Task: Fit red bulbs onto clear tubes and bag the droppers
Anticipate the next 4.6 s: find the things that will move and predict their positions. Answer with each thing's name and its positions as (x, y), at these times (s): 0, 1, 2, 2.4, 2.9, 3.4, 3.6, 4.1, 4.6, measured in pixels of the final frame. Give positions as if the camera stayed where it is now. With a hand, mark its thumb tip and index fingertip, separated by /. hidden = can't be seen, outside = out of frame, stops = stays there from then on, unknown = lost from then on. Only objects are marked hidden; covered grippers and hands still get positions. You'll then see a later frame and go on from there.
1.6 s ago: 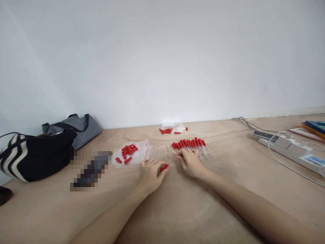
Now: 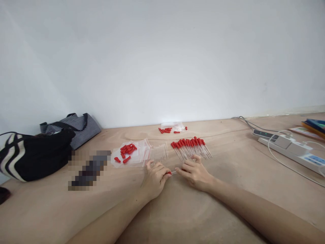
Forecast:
red rubber bulb: (168, 173) (165, 171) (169, 146) stops
clear dropper tube: (175, 172) (174, 171) hidden hidden hidden hidden (174, 154) stops
red rubber bulb: hidden hidden hidden hidden hidden (145, 155) (145, 154) (163, 167) (163, 170)
left hand: (169, 172)/(170, 177) (170, 172)/(169, 174) (131, 149)/(126, 144) (136, 152)/(137, 147) (139, 155)/(141, 152) (147, 156)/(149, 157) (147, 156)/(148, 157) (164, 169)/(166, 166) (166, 172)/(168, 171)
right hand: (184, 171)/(176, 172) (178, 170)/(178, 173) (174, 153)/(175, 153) (169, 151)/(170, 153) (170, 150)/(168, 151) (177, 151)/(178, 153) (184, 163)/(185, 166) (179, 172)/(181, 169) (181, 166)/(181, 170)

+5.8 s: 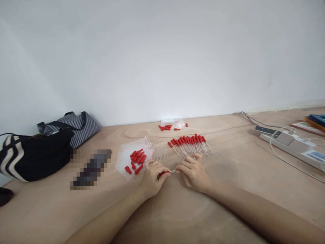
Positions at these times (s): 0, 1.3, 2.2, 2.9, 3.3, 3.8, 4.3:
red rubber bulb: (165, 173) (164, 159) (168, 143) stops
clear dropper tube: (175, 171) (173, 164) hidden hidden (173, 153) stops
red rubber bulb: hidden hidden (142, 157) (149, 156) (167, 170) (165, 168) (164, 172)
clear dropper tube: hidden hidden hidden (165, 143) (181, 163) (175, 168) (174, 171)
left hand: (170, 172)/(171, 175) (165, 168)/(158, 157) (145, 158)/(143, 159) (149, 157)/(148, 159) (167, 172)/(170, 173) (166, 169)/(169, 171) (167, 171)/(168, 175)
right hand: (179, 170)/(177, 172) (176, 165)/(177, 168) (168, 148)/(169, 149) (169, 145)/(171, 148) (188, 167)/(183, 166) (182, 173)/(177, 172) (185, 173)/(175, 172)

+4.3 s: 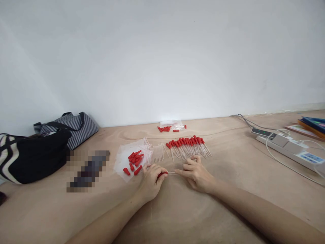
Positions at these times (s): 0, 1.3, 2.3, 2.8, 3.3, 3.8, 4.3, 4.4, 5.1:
red rubber bulb: (164, 174) (163, 176) (167, 146) stops
clear dropper tube: (173, 173) (173, 176) hidden hidden hidden hidden (173, 155) stops
red rubber bulb: hidden hidden hidden (140, 157) (149, 158) (161, 169) (163, 172) stops
clear dropper tube: hidden hidden hidden hidden hidden hidden (179, 161) (180, 166) (174, 171)
left hand: (166, 173)/(167, 177) (169, 177)/(168, 178) (142, 159)/(141, 156) (139, 157)/(140, 156) (148, 159)/(149, 158) (159, 171)/(162, 170) (164, 172)/(166, 173) (164, 172)/(166, 174) (168, 173)/(171, 174)
right hand: (184, 175)/(174, 174) (177, 176)/(178, 179) (167, 151)/(171, 151) (168, 151)/(171, 151) (170, 150)/(173, 150) (168, 146)/(168, 148) (184, 163)/(179, 161) (187, 168)/(181, 168) (180, 174)/(175, 175)

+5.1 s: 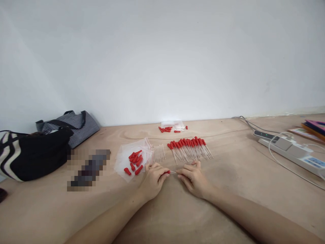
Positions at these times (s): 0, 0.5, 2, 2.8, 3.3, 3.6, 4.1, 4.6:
red rubber bulb: (167, 172) (168, 176) (167, 146) stops
clear dropper tube: (175, 172) (174, 176) hidden hidden (172, 154) stops
red rubber bulb: hidden hidden hidden hidden (138, 152) (152, 158) (166, 173) (166, 171)
clear dropper tube: hidden hidden hidden hidden (174, 165) (177, 174) (175, 175) (176, 170)
left hand: (169, 174)/(171, 175) (170, 177)/(171, 181) (141, 158)/(142, 157) (141, 158)/(138, 159) (139, 156)/(138, 159) (150, 158)/(149, 160) (166, 174)/(168, 174) (167, 172)/(168, 173)
right hand: (180, 175)/(176, 176) (183, 174)/(177, 177) (171, 152)/(173, 156) (165, 150)/(166, 151) (181, 168)/(183, 171) (184, 175)/(184, 177) (180, 175)/(178, 174) (182, 171)/(182, 174)

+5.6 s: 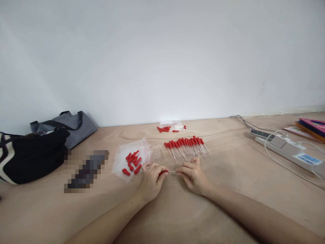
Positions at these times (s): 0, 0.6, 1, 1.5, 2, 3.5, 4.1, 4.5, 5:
red rubber bulb: (164, 172) (163, 174) (161, 171) (162, 175) (163, 146) (161, 148) stops
clear dropper tube: (173, 172) (170, 173) (169, 170) (170, 175) hidden (167, 156) stops
red rubber bulb: hidden hidden hidden hidden (133, 155) (169, 177) (168, 172) (166, 170) (165, 174)
clear dropper tube: hidden hidden hidden hidden hidden (176, 166) (179, 171) (177, 170) (174, 174)
left hand: (166, 172)/(168, 174) (165, 174)/(166, 177) (165, 172)/(165, 172) (165, 174)/(166, 177) (136, 155)/(137, 153) (165, 179)/(167, 180) (169, 174)/(171, 176) (167, 172)/(168, 172) (168, 174)/(170, 176)
right hand: (180, 173)/(176, 175) (174, 171)/(173, 177) (171, 167)/(174, 177) (175, 174)/(174, 179) (169, 151)/(171, 155) (184, 166)/(185, 167) (183, 170)/(183, 172) (182, 171)/(182, 175) (179, 174)/(176, 176)

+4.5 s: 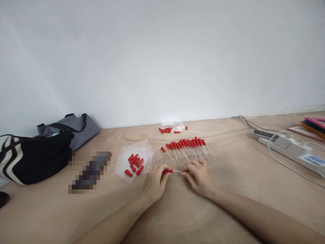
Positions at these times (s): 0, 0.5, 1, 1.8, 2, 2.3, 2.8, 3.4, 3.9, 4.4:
red rubber bulb: (168, 171) (167, 176) (166, 177) (164, 174) (170, 153) (182, 144) hidden hidden hidden hidden
clear dropper tube: (179, 171) (176, 175) (175, 175) (174, 175) (178, 159) (186, 151) hidden hidden hidden hidden
red rubber bulb: hidden hidden hidden hidden hidden hidden (137, 161) (144, 159) (162, 174) (168, 177)
clear dropper tube: hidden hidden hidden hidden hidden hidden hidden hidden (165, 153) (180, 173)
left hand: (169, 173)/(171, 173) (170, 175)/(173, 177) (171, 177)/(170, 179) (167, 173)/(167, 178) (158, 164)/(158, 155) (136, 158)/(138, 158) (141, 162)/(140, 163) (144, 159)/(143, 160) (161, 175)/(162, 176) (170, 180)/(173, 174)
right hand: (185, 172)/(185, 176) (181, 175)/(178, 178) (177, 174)/(179, 180) (178, 177)/(178, 179) (183, 162)/(182, 166) (187, 148)/(187, 149) (184, 148)/(187, 147) (162, 153)/(165, 154) (169, 153)/(170, 156) (186, 176)/(183, 171)

